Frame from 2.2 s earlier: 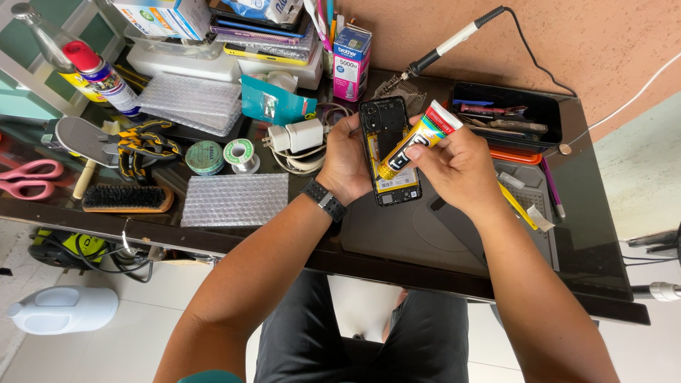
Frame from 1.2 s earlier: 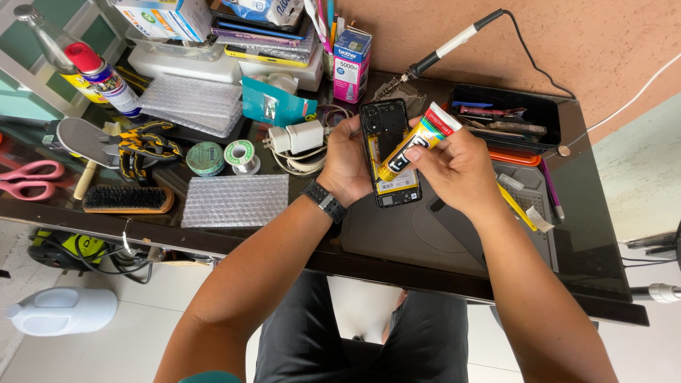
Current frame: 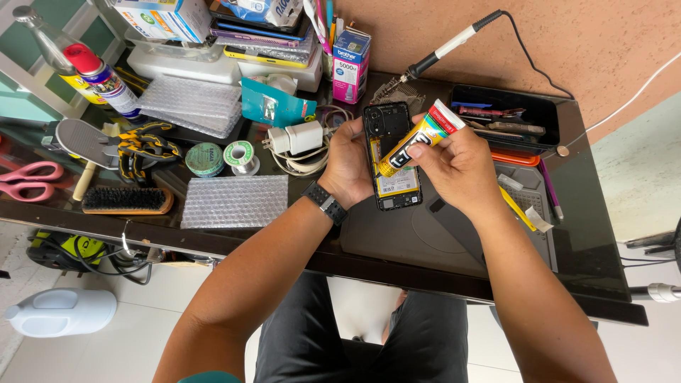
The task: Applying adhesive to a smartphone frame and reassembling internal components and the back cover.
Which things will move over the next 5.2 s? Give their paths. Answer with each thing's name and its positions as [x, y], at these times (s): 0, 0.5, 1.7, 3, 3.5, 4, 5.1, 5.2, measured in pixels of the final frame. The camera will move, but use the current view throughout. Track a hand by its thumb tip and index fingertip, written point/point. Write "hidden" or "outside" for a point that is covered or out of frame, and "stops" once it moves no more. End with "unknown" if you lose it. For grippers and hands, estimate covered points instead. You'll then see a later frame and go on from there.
right hand: [414, 148]/[415, 123] [416, 145]/[418, 121] [416, 145]/[420, 121] [417, 143]/[420, 120] [419, 144]/[422, 121] [418, 143]/[422, 120] [423, 142]/[428, 116] [422, 141]/[428, 116]

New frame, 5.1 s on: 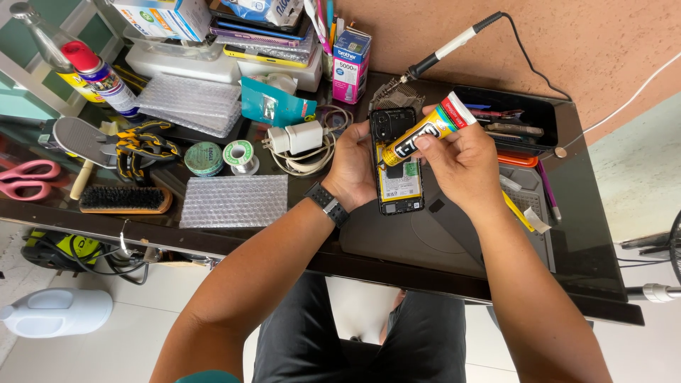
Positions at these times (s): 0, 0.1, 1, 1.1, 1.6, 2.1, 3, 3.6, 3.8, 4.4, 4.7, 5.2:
yellow T-7000 adhesive tube: [427, 130] [428, 129] [430, 128] [430, 128] [430, 127] [433, 126] [436, 124] stops
left hand: [377, 123]/[405, 125] [377, 122]/[406, 126] [377, 121]/[405, 127] [377, 122]/[406, 125] [380, 122]/[407, 127] [383, 123]/[411, 132] stops
right hand: [423, 142]/[428, 116] [422, 141]/[428, 116] [425, 140]/[430, 114] [424, 140]/[429, 114] [424, 138]/[430, 113] [429, 137]/[435, 112] [432, 135]/[437, 111] [433, 136]/[438, 112] [434, 134]/[440, 109] [437, 132]/[443, 108] [439, 129]/[446, 104] [436, 134]/[443, 109]

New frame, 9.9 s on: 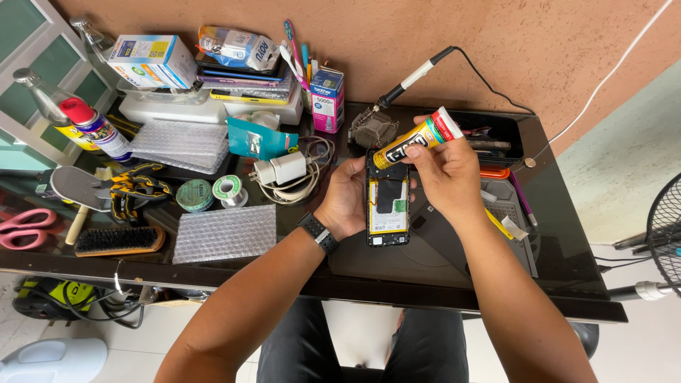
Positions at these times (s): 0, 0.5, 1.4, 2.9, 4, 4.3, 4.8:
black smartphone with exposed internals: [388, 197] [389, 198] [383, 191] [367, 176] [366, 172] [362, 168] [354, 164]
yellow T-7000 adhesive tube: [416, 140] [421, 137] [426, 138] [429, 135] [430, 139] [422, 147] [418, 153]
left hand: [373, 155]/[402, 163] [373, 157]/[404, 162] [366, 153]/[394, 158] [343, 147]/[379, 140] [338, 141]/[371, 136] [331, 141]/[365, 131] [319, 137]/[363, 127]
right hand: [411, 150]/[418, 125] [418, 145]/[425, 121] [428, 133]/[429, 118] [443, 127]/[426, 130] [445, 127]/[439, 139] [436, 132]/[434, 141] [429, 136]/[429, 138]

